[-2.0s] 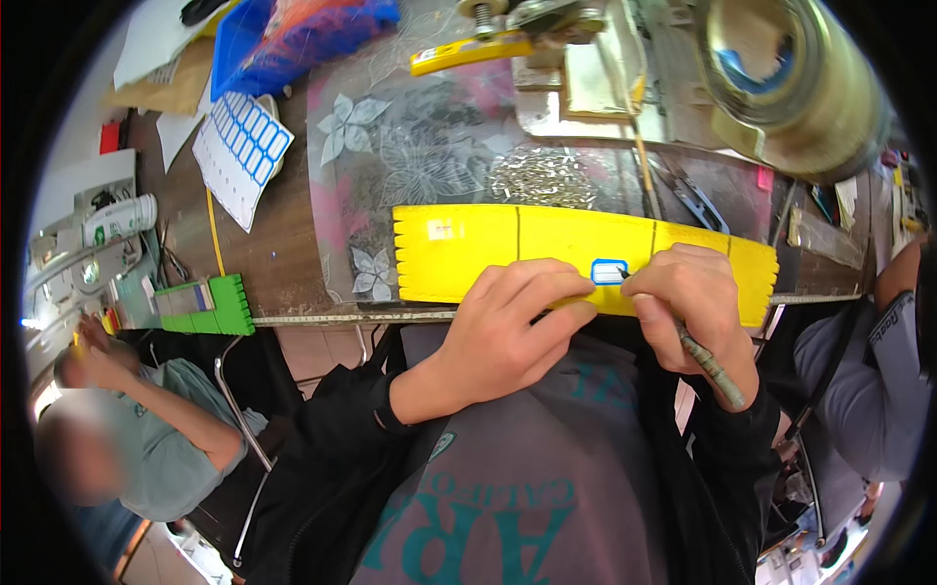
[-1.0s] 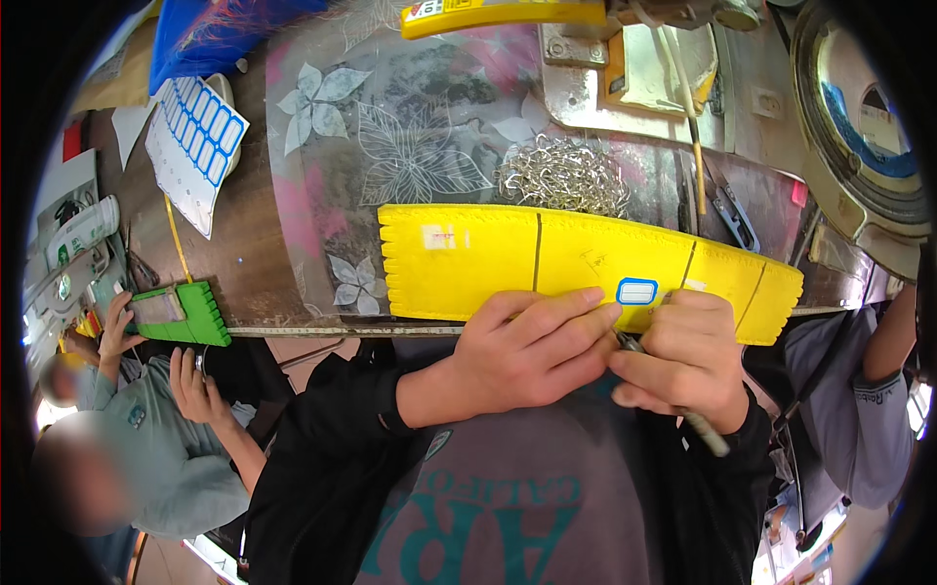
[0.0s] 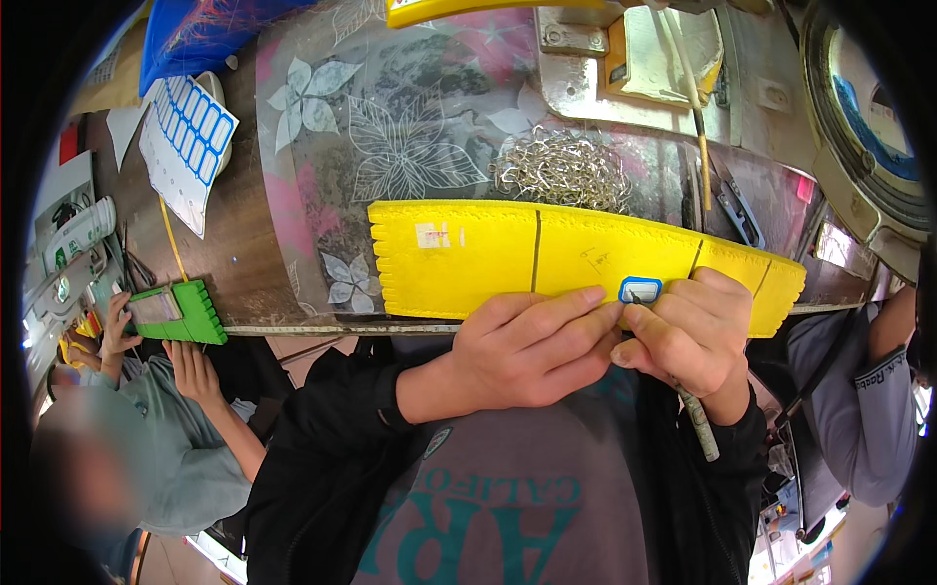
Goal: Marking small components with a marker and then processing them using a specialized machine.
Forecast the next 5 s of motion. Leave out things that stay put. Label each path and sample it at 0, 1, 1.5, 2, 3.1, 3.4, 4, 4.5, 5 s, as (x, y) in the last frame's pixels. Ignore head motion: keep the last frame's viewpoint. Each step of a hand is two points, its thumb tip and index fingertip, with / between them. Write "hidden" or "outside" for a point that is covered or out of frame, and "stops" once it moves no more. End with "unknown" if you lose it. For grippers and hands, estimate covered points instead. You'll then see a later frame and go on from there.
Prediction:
right hand: (597, 347)/(637, 321) (598, 339)/(638, 326) (601, 333)/(642, 333) (606, 336)/(644, 334) (604, 335)/(643, 329) (604, 328)/(642, 324) (607, 343)/(644, 330) (610, 353)/(643, 331) (603, 356)/(648, 330)

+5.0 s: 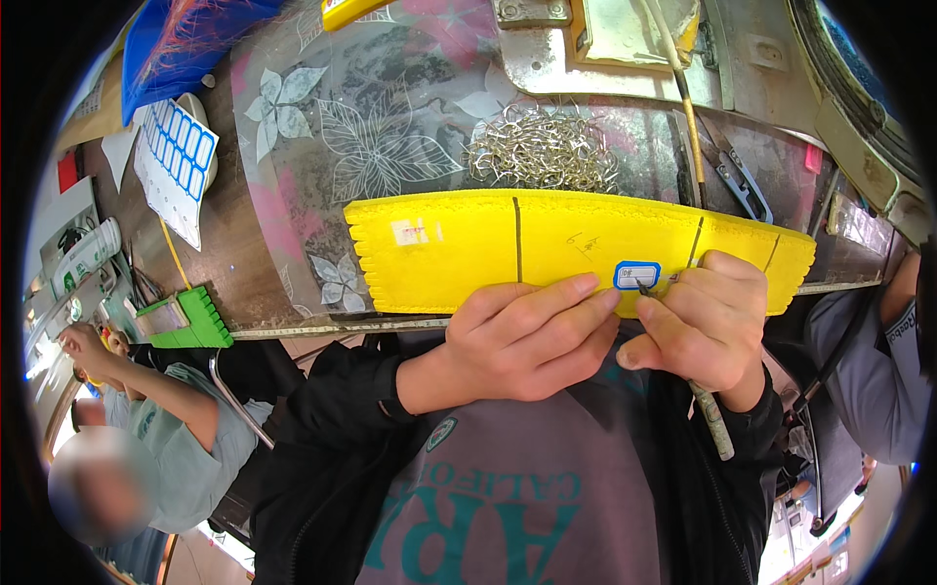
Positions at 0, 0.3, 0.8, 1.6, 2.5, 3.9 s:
right hand: (602, 344)/(647, 315) (599, 329)/(648, 315) (602, 329)/(653, 327) (608, 324)/(650, 319) (612, 329)/(658, 313) (613, 341)/(651, 311)

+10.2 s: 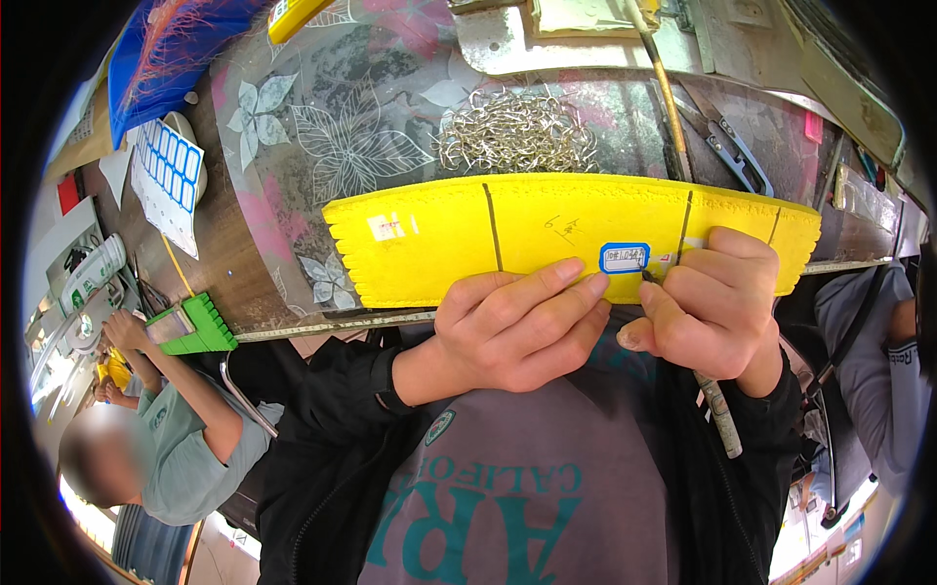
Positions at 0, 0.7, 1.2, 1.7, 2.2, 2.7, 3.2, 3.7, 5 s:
grey-green marker pen: (694, 363) (696, 362) (697, 364) (699, 365) (697, 364) (698, 365) (717, 358) (696, 361) (672, 361)
right hand: (612, 332)/(653, 300) (612, 316)/(660, 303) (618, 331)/(656, 297) (621, 328)/(660, 299) (614, 319)/(662, 308) (617, 318)/(666, 309) (628, 336)/(673, 307) (607, 332)/(649, 313) (593, 313)/(632, 308)

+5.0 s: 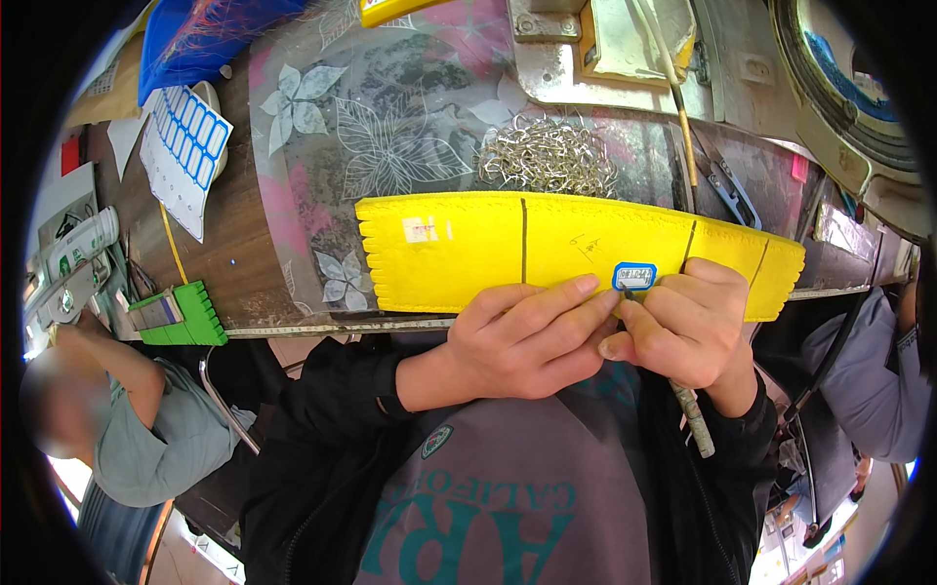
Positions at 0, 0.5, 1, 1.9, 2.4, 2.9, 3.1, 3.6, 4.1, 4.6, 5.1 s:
grey-green marker pen: (671, 373) (671, 375) (672, 375) (671, 373) (674, 375) (672, 375) (670, 374) (672, 375) (671, 378) (704, 383) (867, 292)
left hand: (601, 332)/(588, 331) (603, 335)/(597, 326) (603, 333)/(592, 326) (600, 328)/(586, 331) (598, 323)/(586, 330) (600, 328)/(589, 328) (601, 329)/(588, 328) (599, 326)/(590, 325) (601, 327)/(599, 320) (563, 326)/(594, 320) (565, 344)/(618, 311)
right hand: (598, 330)/(636, 324) (601, 336)/(639, 330) (599, 336)/(641, 330) (600, 330)/(642, 327) (602, 332)/(643, 331) (601, 332)/(641, 330) (600, 329)/(639, 325) (598, 331)/(645, 330) (600, 338)/(645, 335) (629, 365)/(683, 343) (879, 239)/(886, 246)

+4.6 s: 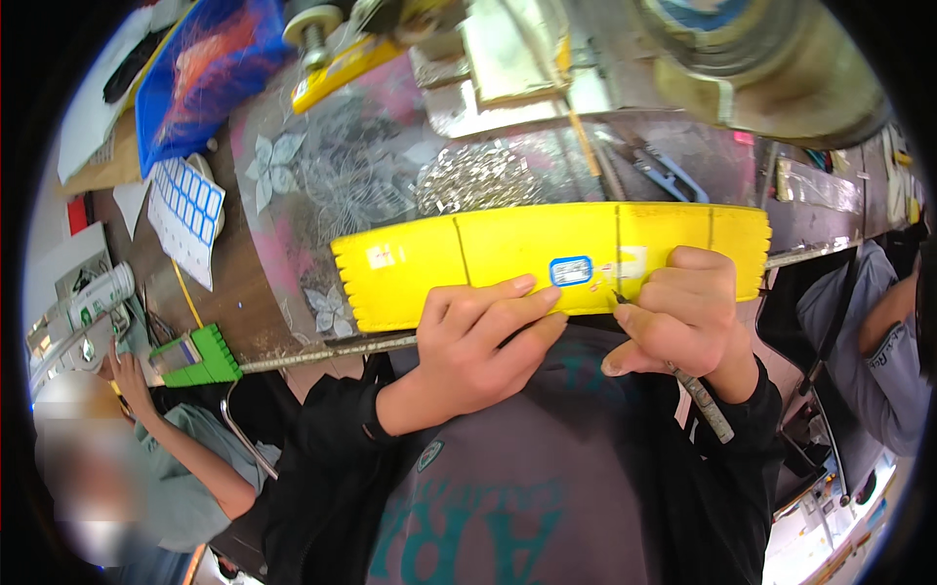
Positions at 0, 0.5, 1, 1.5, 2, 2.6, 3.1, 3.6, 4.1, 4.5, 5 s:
yellow notched plastic board: (549, 263) (549, 263) (553, 240) (692, 262) (767, 266) (759, 231) (778, 213) (789, 217) (800, 215) (812, 219) (804, 221)
grey-green marker pen: (674, 367) (850, 243) (806, 116) stops
long translucent grey strip: (817, 186) (817, 186) (817, 186) (817, 186) (817, 186) (830, 187) (833, 206) (829, 216) (826, 215) (823, 206) (809, 206)
left hand: (532, 331)/(554, 321) (526, 346)/(565, 308) (501, 323)/(550, 227) (647, 352)/(736, 224) (770, 325)/(828, 241) (775, 180)/(801, 157) (776, 198)/(815, 164) (766, 212)/(815, 174) (750, 263)/(811, 196) (756, 247)/(810, 188) (753, 259)/(794, 211)
right hand: (593, 359)/(642, 330) (853, 183)/(862, 188) (837, 133)/(841, 104) (784, 296)/(789, 277) (796, 311)/(782, 293) (793, 270)/(769, 259) (808, 247)/(784, 236) (807, 245)/(786, 232) (806, 242)/(780, 249) (805, 234)/(782, 244) (781, 265)/(767, 285)

